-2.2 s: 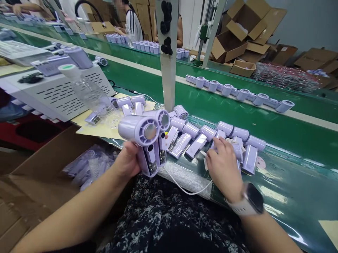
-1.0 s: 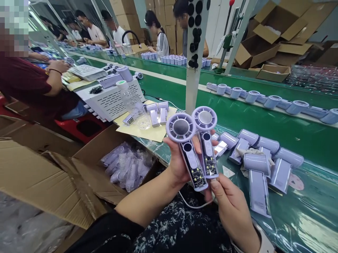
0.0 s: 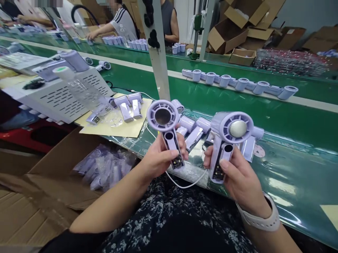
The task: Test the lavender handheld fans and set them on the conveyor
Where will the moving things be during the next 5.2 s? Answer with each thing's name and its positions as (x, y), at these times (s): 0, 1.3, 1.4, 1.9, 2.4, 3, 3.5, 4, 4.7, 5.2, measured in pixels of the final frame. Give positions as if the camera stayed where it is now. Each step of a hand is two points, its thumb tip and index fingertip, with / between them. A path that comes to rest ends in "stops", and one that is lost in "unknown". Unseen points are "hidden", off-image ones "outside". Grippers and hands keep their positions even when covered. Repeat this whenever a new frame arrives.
lavender handheld fan: (167, 131) (188, 147) (186, 143) (186, 145) (186, 145) (190, 152) (191, 154) (198, 156) hidden hidden
lavender handheld fan: (228, 143) (220, 155) (219, 152) (217, 154) (218, 153) (221, 157) (225, 166) (228, 160) hidden hidden
left hand: (177, 146)/(180, 130) (196, 156)/(192, 148) (195, 154)/(190, 148) (195, 155)/(190, 149) (195, 165)/(192, 146) (184, 145)/(187, 141) (187, 149)/(200, 157) (192, 169)/(187, 150) unknown
right hand: (217, 155)/(212, 147) (216, 162)/(208, 159) (214, 160)/(208, 158) (213, 159)/(206, 158) (216, 159)/(208, 158) (226, 155)/(213, 151) (229, 153)/(212, 166) (232, 152)/(228, 140) unknown

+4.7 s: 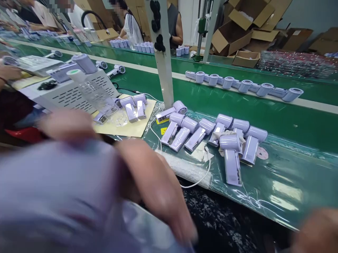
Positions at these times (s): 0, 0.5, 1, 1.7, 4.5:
lavender handheld fan: hidden hidden (197, 167) (206, 192) hidden
lavender handheld fan: hidden hidden (272, 166) (217, 177) hidden
lavender handheld fan: (172, 129) (172, 129) (172, 129) (172, 129) (184, 142)
lavender handheld fan: (252, 144) (252, 144) (252, 144) (252, 144) (253, 135)

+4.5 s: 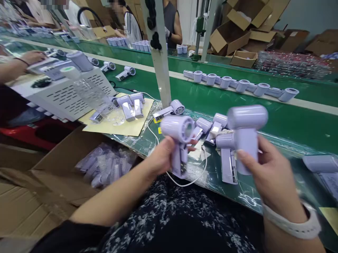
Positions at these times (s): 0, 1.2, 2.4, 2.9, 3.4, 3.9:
lavender handheld fan: (178, 143) (152, 135) (136, 141) (141, 142) (163, 142) (186, 142)
lavender handheld fan: (247, 135) (163, 129) (145, 130) (149, 127) (213, 146) (232, 150)
white charging cable: (184, 185) (167, 195) (162, 200) (164, 196) (184, 181) (184, 181)
left hand: (169, 135)/(187, 138) (131, 122)/(164, 137) (106, 129)/(150, 143) (111, 138)/(157, 145) unknown
right hand: (236, 149)/(243, 132) (170, 175)/(171, 187) (173, 164)/(173, 182) (175, 160)/(175, 179) (192, 161)/(194, 142) (219, 164)/(216, 154)

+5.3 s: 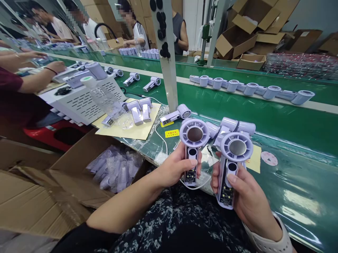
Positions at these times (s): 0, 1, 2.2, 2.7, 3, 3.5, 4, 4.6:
lavender handheld fan: (193, 148) (194, 149) (201, 163) (201, 165) (208, 168) (212, 163) (209, 163) (207, 166)
lavender handheld fan: (232, 166) (230, 164) (230, 174) (294, 198) (312, 187) (320, 190) (315, 200) (317, 190)
left hand: (201, 165)/(198, 156) (200, 160)/(195, 149) (198, 155)/(193, 158) (199, 159)/(193, 158) (210, 161)/(200, 158) (218, 159)/(214, 158) (213, 158)/(212, 157) (210, 161)/(212, 159)
right hand: (226, 174)/(218, 166) (223, 171)/(218, 165) (237, 167)/(224, 166) (294, 199)/(278, 176) (319, 188)/(313, 179) outside/(325, 173) (331, 196)/(321, 167) (311, 178)/(328, 174)

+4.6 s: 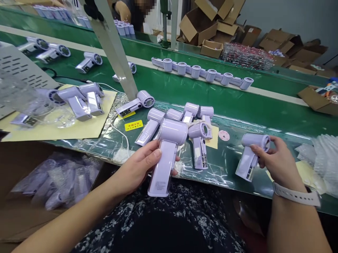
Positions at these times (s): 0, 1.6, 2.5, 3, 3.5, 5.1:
lavender handheld fan: (166, 155) (146, 157) (120, 133) stops
lavender handheld fan: (251, 154) (193, 176) (186, 173) (182, 172) (181, 175) hidden
left hand: (167, 148)/(173, 146) (142, 147)/(154, 144) (101, 109)/(108, 111) (121, 100)/(117, 94) (120, 99)/(116, 93) unknown
right hand: (248, 146)/(258, 141) (194, 154)/(185, 143) unknown

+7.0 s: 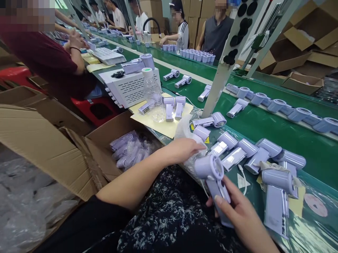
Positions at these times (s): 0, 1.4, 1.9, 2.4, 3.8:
lavender handheld fan: (201, 134) (201, 134) (196, 136) (161, 150) (223, 165)
lavender handheld fan: (215, 186) (125, 151) hidden hidden hidden
clear plastic bag: (186, 134) (125, 149) hidden hidden hidden
left hand: (199, 151)/(205, 152) (123, 113)/(123, 106) (191, 149)/(186, 140) (195, 148)/(188, 141) (231, 180)/(225, 171)
right hand: (214, 193)/(212, 173) (206, 173)/(201, 162) (216, 192)/(208, 184) (214, 193)/(206, 183) (222, 192)/(213, 185)

